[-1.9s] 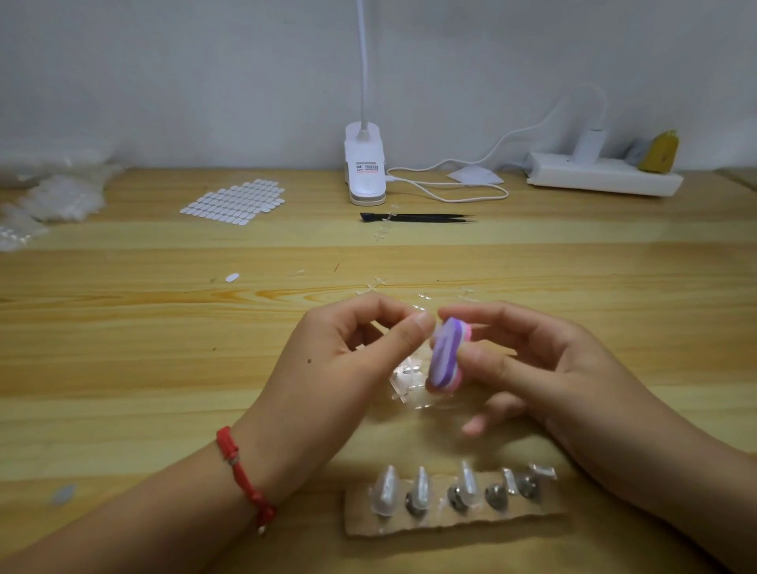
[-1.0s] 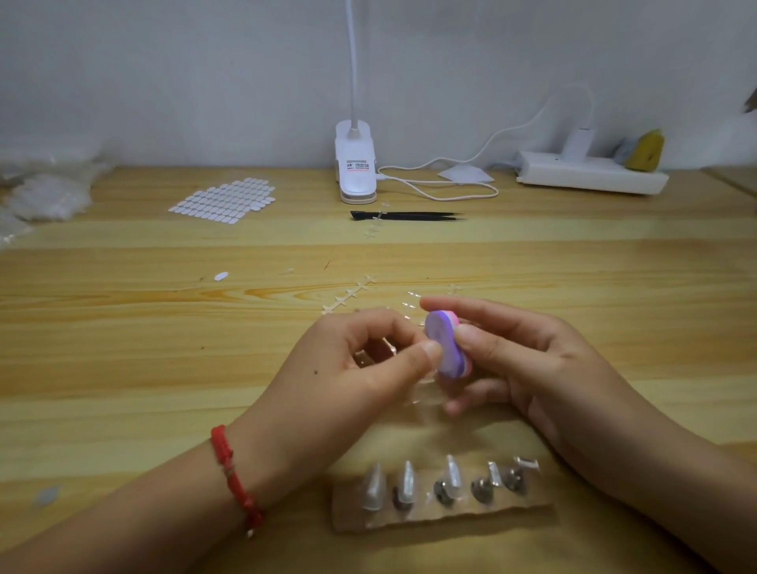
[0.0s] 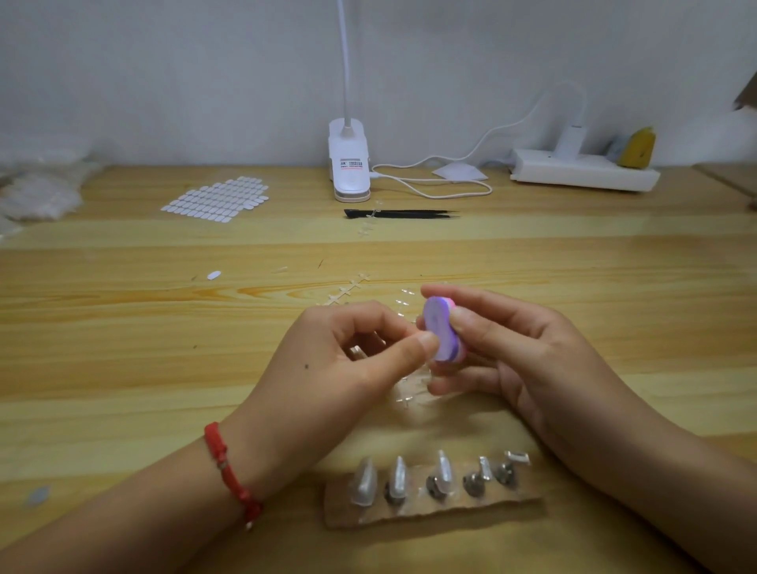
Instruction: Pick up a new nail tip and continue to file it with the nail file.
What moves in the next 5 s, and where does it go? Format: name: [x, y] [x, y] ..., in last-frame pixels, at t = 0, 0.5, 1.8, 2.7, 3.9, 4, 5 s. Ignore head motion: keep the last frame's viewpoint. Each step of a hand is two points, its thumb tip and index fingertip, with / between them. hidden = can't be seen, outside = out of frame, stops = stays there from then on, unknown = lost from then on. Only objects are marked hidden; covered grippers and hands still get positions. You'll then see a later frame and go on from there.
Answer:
purple and pink nail buffer: [442, 329] [448, 315] [442, 334] [434, 343] [442, 344] [439, 363] [427, 349]
clear nail tip: [435, 337] [430, 330] [435, 333] [420, 316] [424, 324] [403, 301] [404, 305]
left hand: [443, 336]/[437, 358] [435, 327]/[430, 345] [443, 336]/[439, 356] [428, 316]/[427, 338] [428, 319]/[420, 343] [411, 301]/[408, 320] [412, 309]/[407, 328]
right hand: [443, 315]/[419, 295] [457, 312]/[435, 291] [450, 326]/[412, 302] [437, 328]/[426, 306] [453, 333]/[425, 305] [451, 347]/[418, 318] [427, 358]/[432, 325]

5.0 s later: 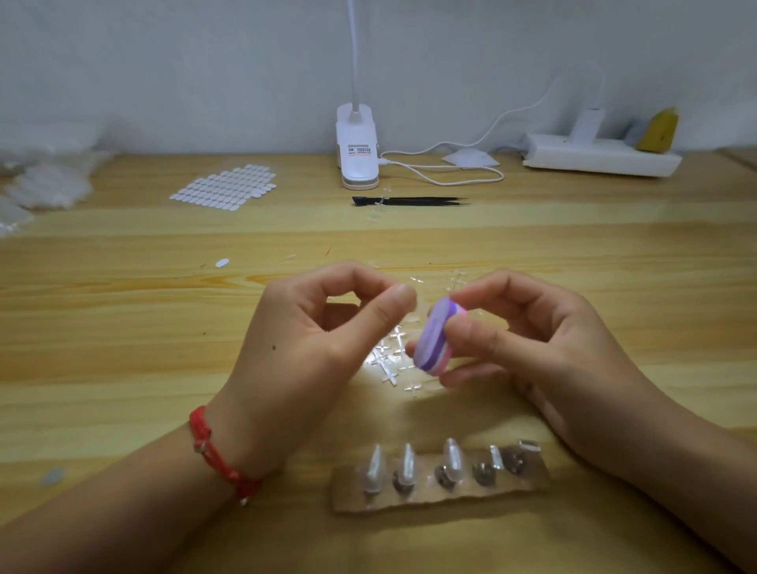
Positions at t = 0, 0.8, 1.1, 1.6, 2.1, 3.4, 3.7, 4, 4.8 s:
purple and pink nail buffer: [438, 336] [430, 346] [440, 339] [452, 321] [525, 325] [527, 330] [529, 332] [541, 322] [526, 349]
clear nail tip: [414, 291] [422, 307] [420, 308] [451, 347] [444, 303] [500, 457] [496, 453] stops
left hand: [422, 294]/[416, 315] [430, 306]/[419, 332] [429, 313]/[424, 341] [469, 346]/[450, 368] [446, 305]/[452, 321] [542, 501]/[522, 455] [533, 495]/[516, 456] [527, 500]/[500, 459] [389, 324]/[406, 311]
right hand: [438, 345]/[442, 312] [441, 350]/[445, 288] [447, 331]/[441, 276] [457, 316]/[452, 271] [460, 323]/[445, 319] [481, 300]/[480, 305] [484, 300]/[485, 308] [501, 358]/[478, 344] [459, 371]/[461, 365]

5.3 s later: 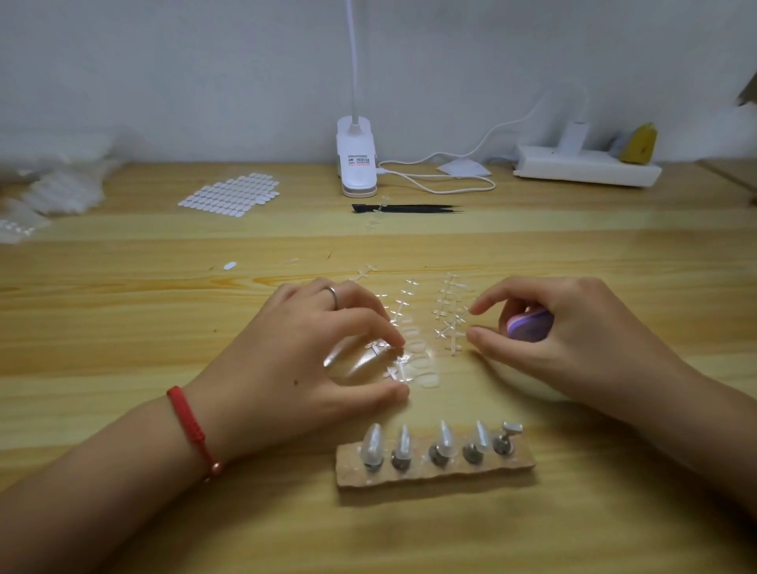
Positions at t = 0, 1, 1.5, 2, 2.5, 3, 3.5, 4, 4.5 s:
purple and pink nail buffer: [530, 325] [538, 319] [521, 329] [512, 333] [528, 320] [512, 350] [507, 356] [506, 332] [509, 288]
clear nail tip: hidden hidden hidden hidden hidden [425, 315] [429, 320] [406, 301] [410, 298]
clear plastic strip with nail tips: [414, 349] [476, 306] [470, 311] [468, 289] [472, 274] [454, 271] [450, 269] [448, 284] [394, 298]
clear plastic nail tip strip: [381, 359] [361, 349] [343, 356] [332, 390] [332, 390] [332, 390] [332, 390] hidden hidden
left hand: [416, 390]/[409, 351] [386, 353]/[402, 316] [381, 301]/[389, 284] [423, 324]/[419, 286] [416, 304]/[420, 298] [422, 315]/[426, 332] [425, 318]/[431, 341] [409, 306]/[393, 316] [426, 303]/[417, 310]
right hand: [470, 338]/[468, 325] [475, 335]/[480, 324] [455, 333]/[446, 325] [456, 300]/[441, 315] [433, 310]/[428, 275] [449, 335]/[450, 350] [455, 332]/[452, 353] [426, 340]/[432, 338] [515, 286]/[460, 266]

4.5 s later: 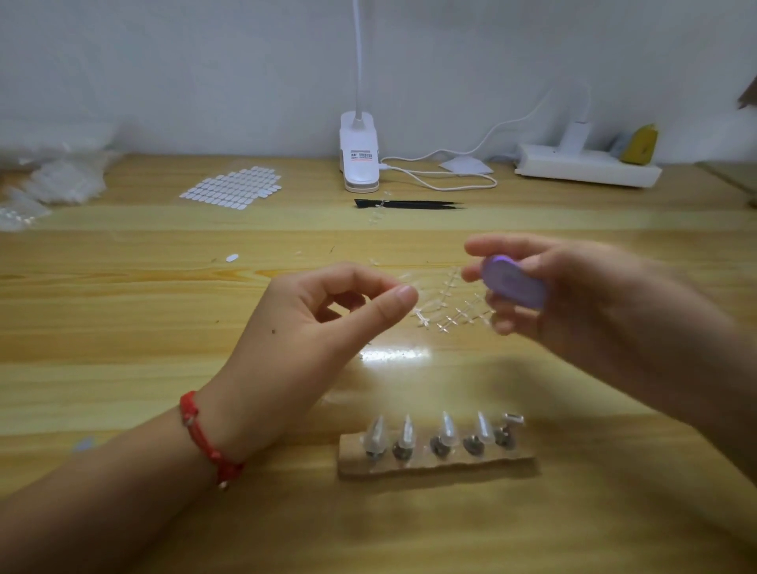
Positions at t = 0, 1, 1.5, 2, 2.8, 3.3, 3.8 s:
purple and pink nail buffer: [513, 282] [428, 336] [430, 336] [429, 344] [432, 340] [473, 325] [522, 307]
clear nail tip: [415, 290] [416, 311] [418, 312] [418, 322] [422, 335] [425, 296] [436, 291]
left hand: [431, 295]/[421, 302] [423, 314]/[422, 334] [423, 317]/[417, 339] [436, 324]/[418, 348] [439, 330]/[420, 352] [431, 294]/[425, 308] [448, 305]/[454, 298]
right hand: [519, 280]/[465, 260] [445, 339]/[411, 294] [441, 334]/[415, 301] [442, 341]/[410, 304] [449, 340]/[414, 306] [457, 292]/[444, 311] [441, 301]/[439, 285]

